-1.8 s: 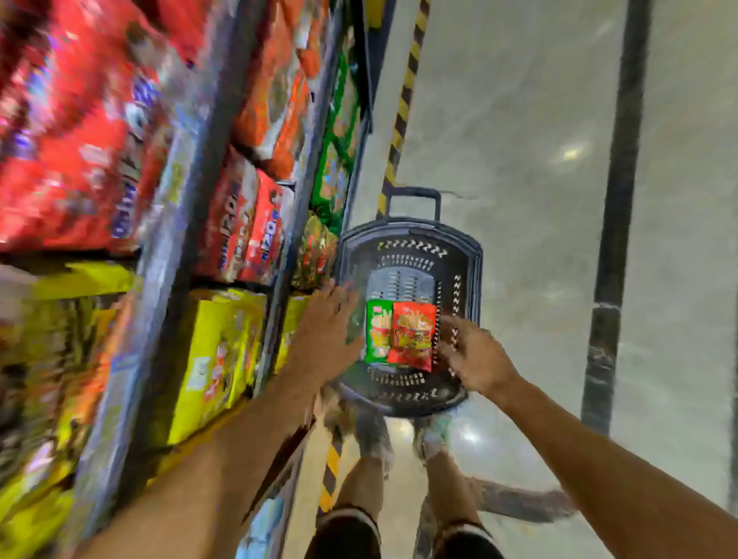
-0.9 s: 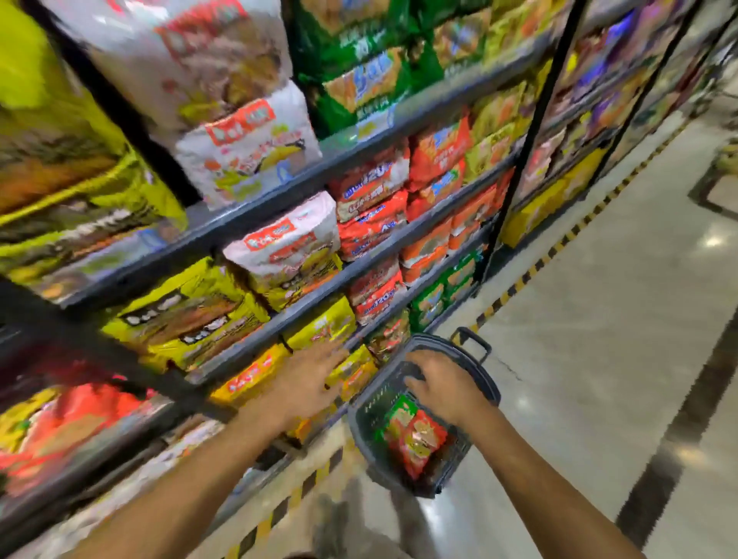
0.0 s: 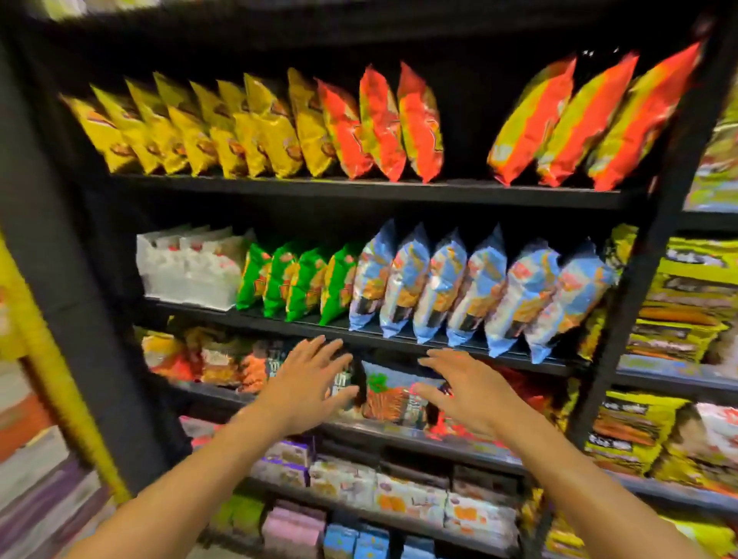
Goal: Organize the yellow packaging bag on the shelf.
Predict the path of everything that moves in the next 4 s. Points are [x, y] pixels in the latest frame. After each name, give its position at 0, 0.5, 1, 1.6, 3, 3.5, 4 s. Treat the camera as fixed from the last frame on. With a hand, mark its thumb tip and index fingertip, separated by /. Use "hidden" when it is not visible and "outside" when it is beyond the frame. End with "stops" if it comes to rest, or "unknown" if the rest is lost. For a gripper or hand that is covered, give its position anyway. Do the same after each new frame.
orange fries snack bag: [420, 124] [420, 124] [420, 124] [429, 123] [382, 242] [393, 307] [393, 341]
left hand: [357, 386]/[353, 351] [362, 224]/[356, 201] [383, 167]/[390, 140] [387, 171]/[394, 151] [371, 202]/[376, 202] [393, 290]/[387, 285] [377, 294]/[381, 288]
right hand: [414, 382]/[419, 355] [417, 215]/[422, 208] [419, 159]/[431, 123] [417, 144]/[448, 101] [377, 224]/[402, 196] [408, 287]/[415, 279] [413, 308]/[416, 310]

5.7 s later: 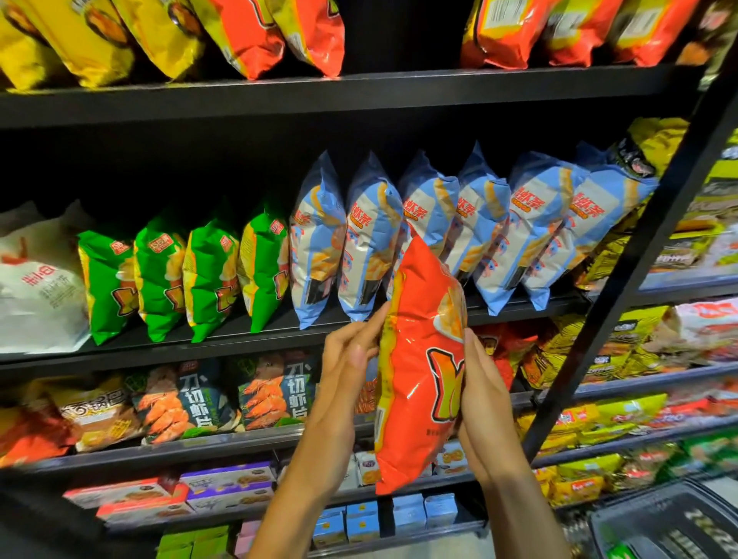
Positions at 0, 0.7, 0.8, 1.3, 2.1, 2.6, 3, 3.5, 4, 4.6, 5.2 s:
orange fries snack bag: [420, 363] [358, 334] [355, 331] [437, 327] [529, 377] [533, 387] [539, 327] [429, 148] outside outside outside
left hand: [369, 314]/[381, 303] [317, 344]/[337, 329] [314, 341]/[328, 322] [408, 380]/[410, 323] [520, 419]/[518, 352] [472, 367]/[500, 352] [518, 371]/[526, 335] [442, 223]/[401, 171] outside [480, 16]/outside [487, 4]/outside
right hand: [464, 327]/[449, 316] [410, 371]/[397, 317] [415, 362]/[397, 318] [493, 344]/[479, 301] [576, 357]/[566, 346] [611, 339]/[566, 357] [636, 326]/[573, 299] [483, 230]/[515, 140] outside [504, 0]/outside [503, 8]/outside

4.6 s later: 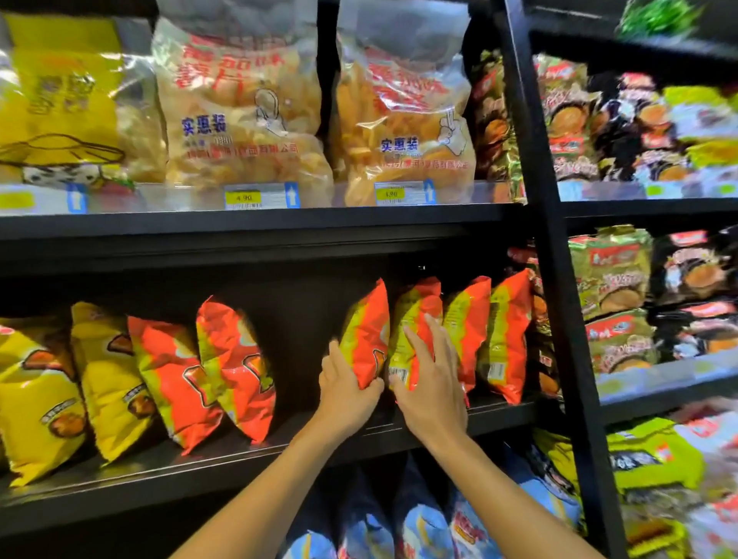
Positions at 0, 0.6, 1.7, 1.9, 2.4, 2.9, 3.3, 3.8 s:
orange fries snack bag: [236, 369] [236, 369] [228, 360] [237, 357] [246, 394] outside outside outside
left hand: [379, 379]/[334, 339] [384, 368]/[335, 339] [170, 471]/[189, 425] [168, 470]/[185, 427] outside/[200, 440] outside outside outside
right hand: [392, 371]/[407, 324] [394, 373]/[407, 332] [208, 403]/[265, 331] [226, 408]/[258, 352] [264, 510]/[293, 397] outside outside outside

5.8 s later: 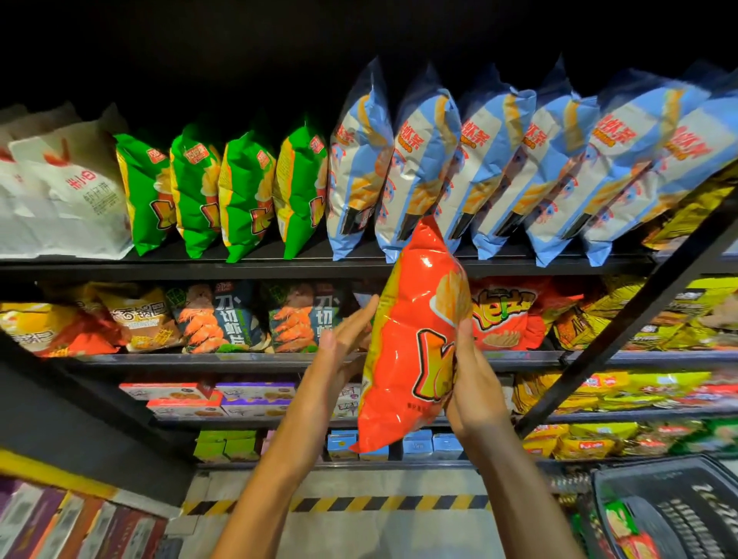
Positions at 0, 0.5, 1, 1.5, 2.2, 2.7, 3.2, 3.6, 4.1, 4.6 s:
orange fries snack bag: [415, 337] [372, 316] [357, 310] [397, 307] [422, 354] [409, 367] [404, 335] [397, 281] [379, 18] outside
left hand: [341, 339]/[362, 326] [343, 339]/[331, 316] [316, 337]/[312, 317] [384, 390]/[370, 308] [407, 385]/[395, 312] [345, 325]/[375, 349] [365, 356]/[396, 349] [363, 337]/[325, 256] [378, 51]/[364, 10] outside
right hand: [466, 319]/[440, 310] [451, 319]/[425, 291] [408, 357]/[391, 305] [451, 341]/[445, 290] [447, 344]/[444, 331] [460, 337]/[423, 336] [465, 333]/[442, 309] [432, 343]/[455, 265] [457, 100]/outside outside

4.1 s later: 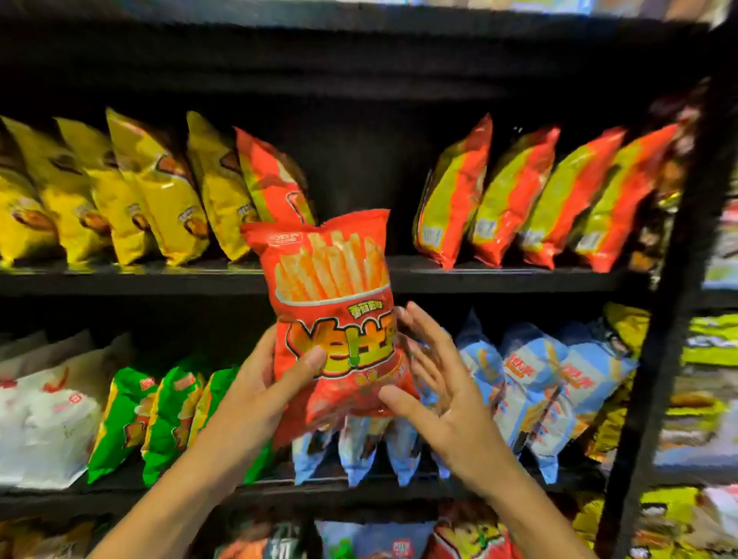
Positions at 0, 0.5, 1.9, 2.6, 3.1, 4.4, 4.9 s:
orange fries snack bag: [334, 323] [370, 161] [404, 185] [406, 207] [406, 207] [406, 207] hidden
orange fries snack bag: [274, 184] [274, 184] [274, 184] [274, 184] [267, 188] [169, 545] outside
left hand: [330, 354]/[324, 322] [383, 195]/[348, 153] [406, 223]/[376, 195] [302, 239]/[307, 198] [177, 286]/[190, 266] outside/[177, 516] outside
right hand: [382, 385]/[409, 311] [438, 219]/[488, 162] [440, 226]/[458, 179] [443, 216]/[467, 175] [247, 225]/[300, 168] [228, 514]/[291, 413] outside

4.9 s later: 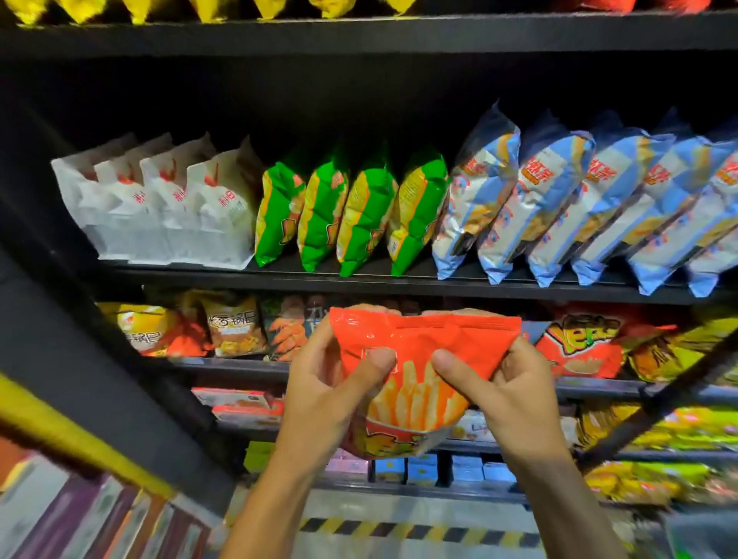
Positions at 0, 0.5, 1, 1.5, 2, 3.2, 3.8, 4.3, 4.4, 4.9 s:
orange fries snack bag: [413, 378] [404, 407] [412, 404] [396, 407] [425, 371] [388, 341] [395, 334] [431, 382] [434, 384] [450, 403]
left hand: [404, 355]/[389, 315] [384, 379]/[386, 347] [383, 374]/[392, 362] [375, 364]/[375, 338] [373, 343]/[390, 314] [349, 354]/[363, 341] [367, 371]/[349, 318] [373, 364]/[394, 344] [370, 363]/[398, 347] [414, 399]/[425, 355]
right hand: [443, 366]/[450, 327] [439, 386]/[440, 372] [458, 366]/[441, 368] [454, 368]/[432, 335] [464, 361]/[455, 338] [460, 364]/[432, 334] [429, 394]/[432, 341] [451, 438]/[457, 357] [441, 442]/[449, 367] [487, 384]/[477, 373]

